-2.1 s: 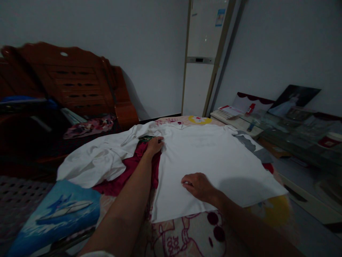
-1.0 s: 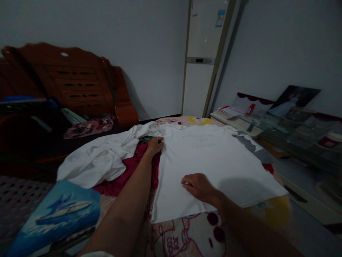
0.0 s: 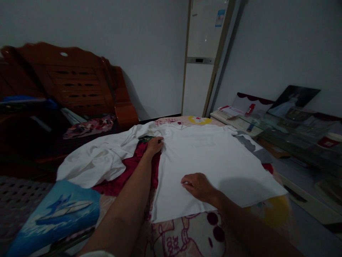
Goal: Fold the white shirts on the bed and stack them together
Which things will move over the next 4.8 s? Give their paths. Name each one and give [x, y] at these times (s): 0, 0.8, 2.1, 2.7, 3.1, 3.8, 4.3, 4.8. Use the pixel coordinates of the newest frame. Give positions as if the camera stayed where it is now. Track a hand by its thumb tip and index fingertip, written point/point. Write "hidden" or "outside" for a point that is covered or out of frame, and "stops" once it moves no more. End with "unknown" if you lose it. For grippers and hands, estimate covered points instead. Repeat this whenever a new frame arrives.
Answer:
white T-shirt with faint print: [207, 161] [207, 161] [208, 159] [212, 160] [219, 158] stops
left hand: [162, 143]/[163, 139] [162, 143]/[163, 139] [162, 141]/[162, 136] [167, 133]/[167, 129] unknown
right hand: [184, 185]/[181, 185] [184, 186]/[181, 186] [163, 212]/[159, 214] [181, 202]/[178, 202] [199, 201]/[200, 200] [199, 189]/[205, 191] [200, 169]/[201, 172] [200, 170]/[199, 171]

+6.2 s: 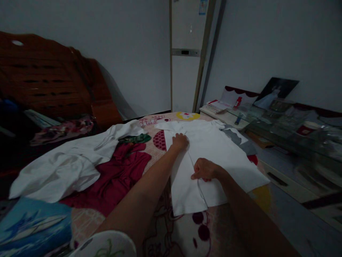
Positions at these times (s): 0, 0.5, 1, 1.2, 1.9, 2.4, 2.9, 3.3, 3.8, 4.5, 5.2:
white T-shirt with faint print: [206, 153] [207, 154] [206, 154] [207, 153] [206, 155] [205, 154] [206, 154] [204, 154] [187, 157] [185, 157] [182, 156]
left hand: [187, 141]/[185, 140] [184, 140]/[185, 138] [186, 137]/[186, 130] [190, 139]/[190, 133] [177, 144]/[175, 137] [167, 139]/[168, 134] [169, 137]/[169, 132] [168, 137]/[168, 131] [149, 138]/[150, 132] [194, 164]/[196, 167] [216, 193]/[215, 195]
right hand: [193, 179]/[202, 179] [197, 187]/[205, 186] [200, 185]/[206, 183] [202, 184]/[208, 182] [193, 200]/[197, 193] [168, 196]/[169, 192] [177, 193]/[175, 194] [170, 197]/[168, 201] [141, 202]/[136, 206] [226, 154]/[223, 156] [227, 156]/[226, 158]

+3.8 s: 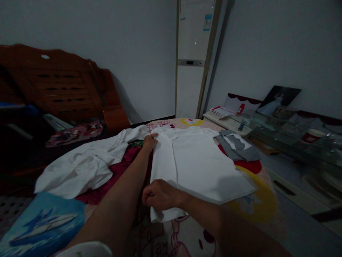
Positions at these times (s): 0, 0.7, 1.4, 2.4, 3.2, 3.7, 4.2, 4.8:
white T-shirt with faint print: [191, 161] [190, 161] [187, 160] [188, 159] [185, 155] [187, 157] stops
left hand: [156, 142]/[157, 136] [199, 168]/[201, 171] [221, 197]/[220, 199] [222, 189]/[228, 188] [218, 194]/[219, 176] unknown
right hand: [149, 202]/[145, 206] [230, 159]/[227, 161] [231, 162]/[230, 164] [235, 166]/[236, 166] [208, 156]/[208, 147] [226, 157]/[224, 158] [225, 160]/[231, 160] [222, 160]/[220, 159]

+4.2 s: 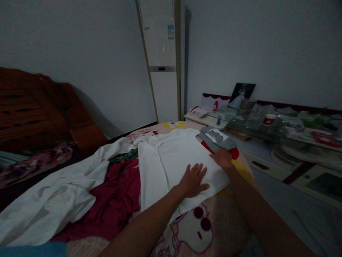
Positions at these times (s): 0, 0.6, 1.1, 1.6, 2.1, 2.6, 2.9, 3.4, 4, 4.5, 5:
white T-shirt with faint print: [177, 161] [176, 162] [177, 163] [176, 164] [171, 168] stops
left hand: [210, 187]/[207, 169] [202, 177]/[201, 165] [201, 149]/[200, 150] [184, 142]/[187, 138] [172, 151]/[173, 143] stops
right hand: [209, 154]/[215, 153] [207, 155]/[205, 155] [202, 161]/[199, 158] [201, 168]/[195, 159] [190, 183]/[181, 175] [197, 162]/[204, 166] [204, 178]/[210, 177] [196, 162]/[196, 164] [207, 182]/[215, 181] [192, 182]/[201, 179] [187, 189]/[193, 188]

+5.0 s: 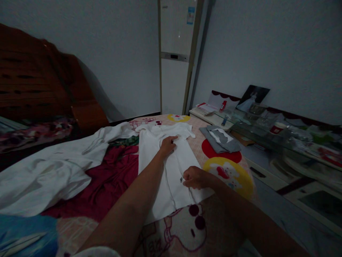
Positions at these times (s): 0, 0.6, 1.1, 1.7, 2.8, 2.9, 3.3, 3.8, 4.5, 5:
left hand: [173, 146]/[177, 138] [175, 146]/[178, 139] [175, 147]/[177, 140] [176, 147]/[177, 139] [175, 149]/[175, 140] [175, 151]/[178, 142] [183, 191]/[194, 191] [190, 194]/[195, 198] [184, 196]/[192, 199] [187, 197]/[192, 200]
right hand: [185, 184]/[191, 185] [183, 148]/[179, 145] [181, 137]/[178, 134] [180, 134]/[176, 134] [185, 158]/[184, 149] [185, 159]/[184, 150] [187, 163]/[183, 156] [191, 164]/[186, 159] [203, 176]/[208, 179] [203, 178]/[207, 177]

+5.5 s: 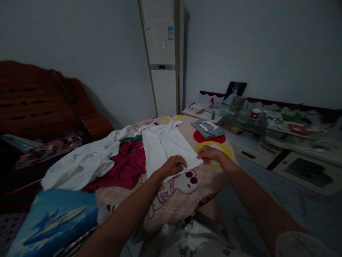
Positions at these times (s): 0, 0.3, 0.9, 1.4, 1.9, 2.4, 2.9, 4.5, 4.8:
white T-shirt with faint print: [166, 146] [166, 145] [166, 145] [166, 145] [166, 146] [166, 146] [166, 147] [170, 142] [174, 147]
left hand: [184, 168]/[186, 169] [185, 156]/[181, 158] [189, 153]/[188, 153] [181, 168]/[186, 169] [174, 160]/[179, 159] [165, 184]/[170, 174] [164, 177]/[166, 176] unknown
right hand: [195, 158]/[201, 159] [195, 159]/[194, 154] [203, 158]/[199, 156] [206, 162]/[199, 161] [193, 158]/[188, 157] [196, 167]/[189, 165] [196, 163]/[190, 164] [197, 150]/[193, 151] [200, 151]/[196, 155]

